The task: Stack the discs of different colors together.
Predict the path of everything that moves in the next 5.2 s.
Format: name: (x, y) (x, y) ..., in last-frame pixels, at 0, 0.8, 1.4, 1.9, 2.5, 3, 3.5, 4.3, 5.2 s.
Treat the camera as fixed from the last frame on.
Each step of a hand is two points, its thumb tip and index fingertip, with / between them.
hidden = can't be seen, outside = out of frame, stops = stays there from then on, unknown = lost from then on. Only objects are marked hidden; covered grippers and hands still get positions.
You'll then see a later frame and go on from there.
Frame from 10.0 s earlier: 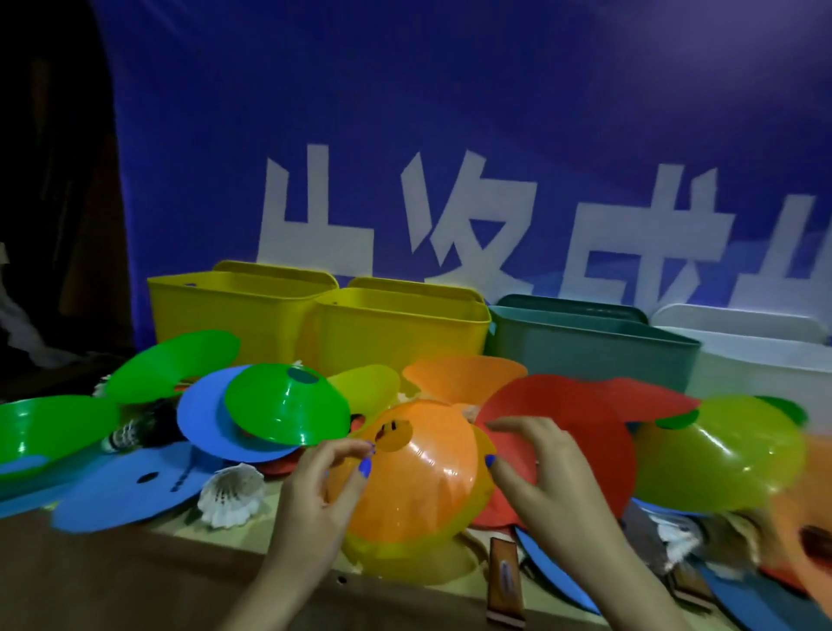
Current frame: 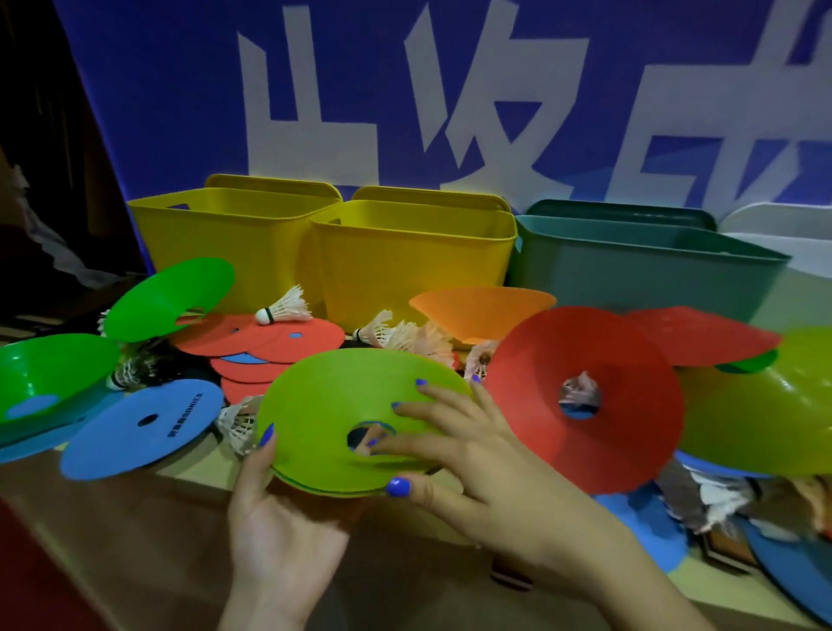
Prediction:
stack of colored disc cones: (364, 432) (367, 432) (356, 424) (377, 442) (379, 424) (389, 421) (391, 421) (391, 421) (495, 430)
yellow disc cone: (364, 419) (367, 421) (356, 417) (397, 456) hidden hidden hidden hidden hidden
orange disc cone: (481, 311) (481, 311) (452, 301) (322, 393) (375, 416) (391, 412) (393, 414) hidden hidden
red disc cone: (584, 397) (584, 397) (584, 397) (584, 397) (584, 397) (584, 397) (577, 393) (391, 411) (495, 420)
red disc cone: (699, 336) (699, 336) (699, 336) (699, 336) (699, 336) (699, 336) (699, 336) (699, 336) (661, 336)
left hand: (284, 434)/(337, 393) (299, 457)/(308, 439) (337, 476)/(312, 418) (323, 450)/(332, 424) (347, 453)/(335, 410) (360, 460)/(352, 418) (364, 466)/(357, 420) (364, 458)/(358, 422) (451, 457)/(450, 417)
right hand: (392, 477)/(359, 434) (442, 391)/(428, 379) (500, 298)/(500, 261) (413, 400)/(412, 405) (472, 483)/(413, 430) (674, 455)/(721, 414) (647, 423)/(653, 392) (473, 427)/(469, 400) (669, 353)/(667, 345)

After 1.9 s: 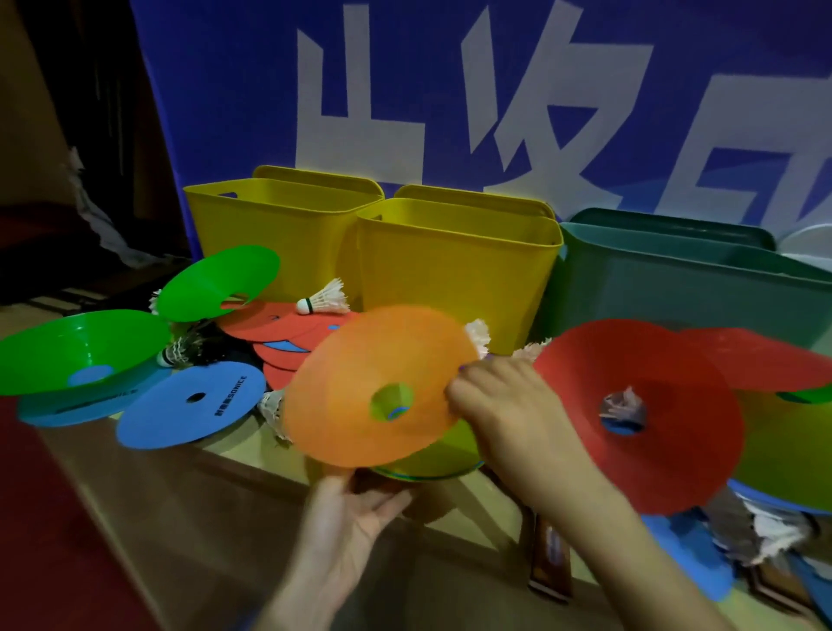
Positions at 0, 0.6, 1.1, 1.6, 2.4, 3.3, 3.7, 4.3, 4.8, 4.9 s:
stack of colored disc cones: (416, 440) (421, 422) (429, 419) (432, 420) (432, 420) (538, 438) (531, 433) stops
orange disc cone: (382, 386) (426, 414) (438, 411) (441, 413) hidden hidden hidden hidden hidden hidden
red disc cone: (637, 414) (637, 414) (637, 414) (631, 408) (432, 410) (541, 429) (533, 425) hidden hidden hidden
red disc cone: (754, 358) (754, 358) (754, 358) (754, 358) (754, 358) (729, 357) (690, 256) (559, 422) (573, 428) (575, 429)
yellow disc cone: (788, 445) (788, 445) (788, 445) (788, 445) (788, 445) (788, 445) (788, 445) (788, 445) outside outside
left hand: (364, 442)/(372, 418) (390, 447)/(376, 404) (400, 455)/(392, 413) (404, 462)/(396, 416) (405, 454)/(398, 418) (494, 461)/(492, 422) (479, 453)/(487, 428) (472, 438)/(480, 426) stops
right hand: (461, 401)/(459, 406) (511, 489)/(456, 431) (728, 482)/(784, 444) (702, 446)/(710, 415) (511, 433)/(509, 405) (727, 376)/(724, 367) (764, 277)/(764, 227) (611, 417)/(595, 372) outside/(823, 464) outside

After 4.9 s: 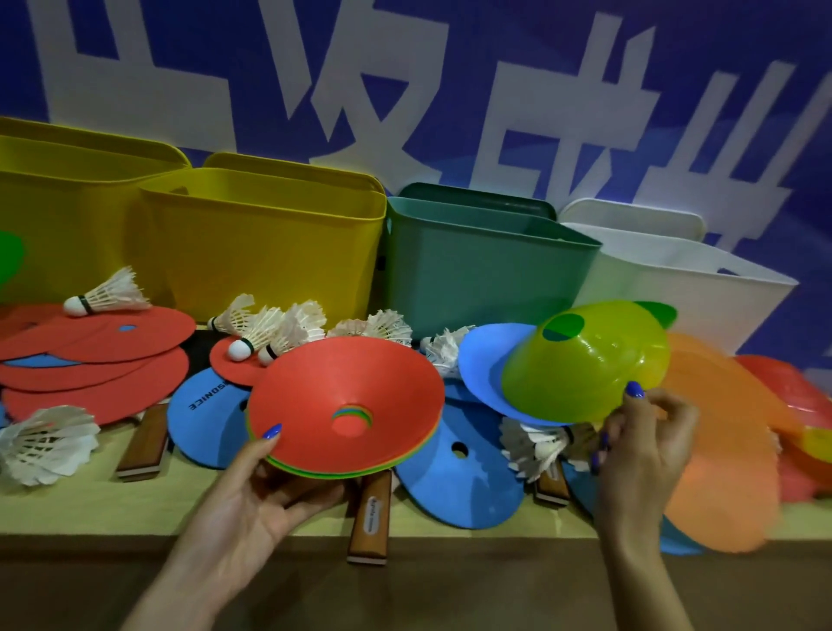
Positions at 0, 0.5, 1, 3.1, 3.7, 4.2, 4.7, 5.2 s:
stack of colored disc cones: (346, 411) (346, 412) (347, 411) (386, 429) (382, 422) (393, 423) (385, 422) (380, 420)
yellow disc cone: (586, 362) (588, 363) (438, 338) (467, 370) hidden hidden hidden hidden
orange disc cone: (715, 455) (715, 455) (715, 455) (383, 419) (393, 417) (407, 425) hidden hidden
blue disc cone: (487, 364) (487, 364) (487, 364) (487, 364) (537, 365) (466, 331) (390, 409) (382, 408)
green disc cone: (657, 314) (657, 314) (657, 314) (657, 314) (657, 314) (657, 314) (657, 314) (619, 328)
left hand: (285, 433)/(295, 415) (288, 433)/(297, 417) (299, 443)/(306, 420) (361, 470)/(354, 429) (345, 452)/(339, 418) (324, 413)/(349, 404) (347, 443)/(343, 410) (347, 437)/(331, 404)
right hand: (630, 388)/(638, 395) (609, 400)/(609, 389) (518, 383)/(496, 370) (483, 476)/(426, 440) (529, 398)/(514, 396) (499, 414)/(463, 382) (461, 464)/(415, 427) (584, 316)/(574, 281)

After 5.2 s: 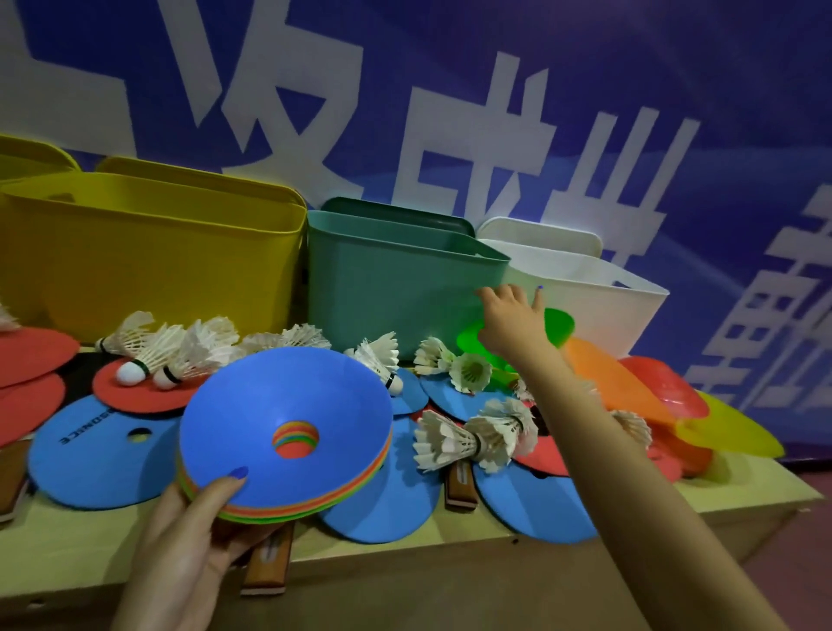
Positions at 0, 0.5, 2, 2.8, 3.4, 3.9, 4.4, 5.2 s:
stack of colored disc cones: (286, 440) (288, 439) (361, 424) (452, 353) (443, 367) (441, 374) (445, 366) (445, 372)
green disc cone: (517, 336) (455, 307) (362, 408) (462, 342) (451, 357) (448, 374) hidden hidden
orange disc cone: (614, 377) (614, 377) (614, 377) (614, 377) (601, 355) (454, 326) (450, 355) (450, 361)
red disc cone: (664, 386) (664, 386) (664, 386) (664, 386) (664, 386) (664, 386) (664, 386) (630, 388)
left hand: (247, 460)/(233, 426) (248, 460)/(232, 425) (306, 457)/(298, 404) (414, 371)/(427, 363) (404, 380)/(414, 376) (401, 367)/(417, 367) (405, 374)/(417, 372) (409, 394)/(413, 384)
right hand: (493, 326)/(485, 293) (491, 327)/(474, 304) (439, 375)/(427, 350) (621, 378)/(646, 340) (626, 353)/(615, 344) (499, 351)/(488, 344) (560, 364)/(523, 338) (618, 408)/(609, 356)

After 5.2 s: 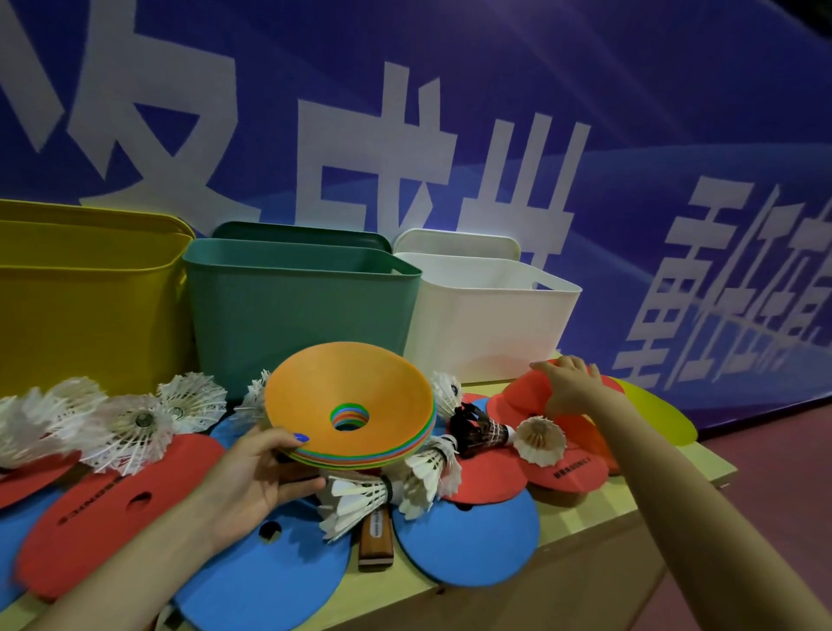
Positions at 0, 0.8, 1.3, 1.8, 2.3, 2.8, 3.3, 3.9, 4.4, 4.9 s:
stack of colored disc cones: (350, 409) (344, 409) (349, 419) (348, 413) (348, 410) (347, 424) (306, 367) outside outside outside
orange disc cone: (350, 397) (328, 400) hidden hidden hidden hidden hidden hidden hidden hidden
red disc cone: (553, 392) (385, 312) (310, 408) (324, 406) (320, 404) (282, 429) hidden hidden hidden hidden
yellow disc cone: (657, 414) (657, 414) (657, 414) (622, 406) (601, 397) (353, 370) (278, 361) outside outside outside
left hand: (309, 441)/(313, 427) (311, 439)/(318, 415) (312, 424)/(315, 412) (309, 435)/(313, 411) (295, 419)/(314, 417) (281, 398)/(315, 405) (258, 405)/(270, 393) outside outside outside
right hand: (545, 413)/(533, 359) (459, 271)/(433, 297) (424, 381)/(420, 362) (597, 437)/(594, 396) (631, 427)/(614, 420) (418, 416)/(386, 407) (375, 410)/(370, 316) outside outside outside

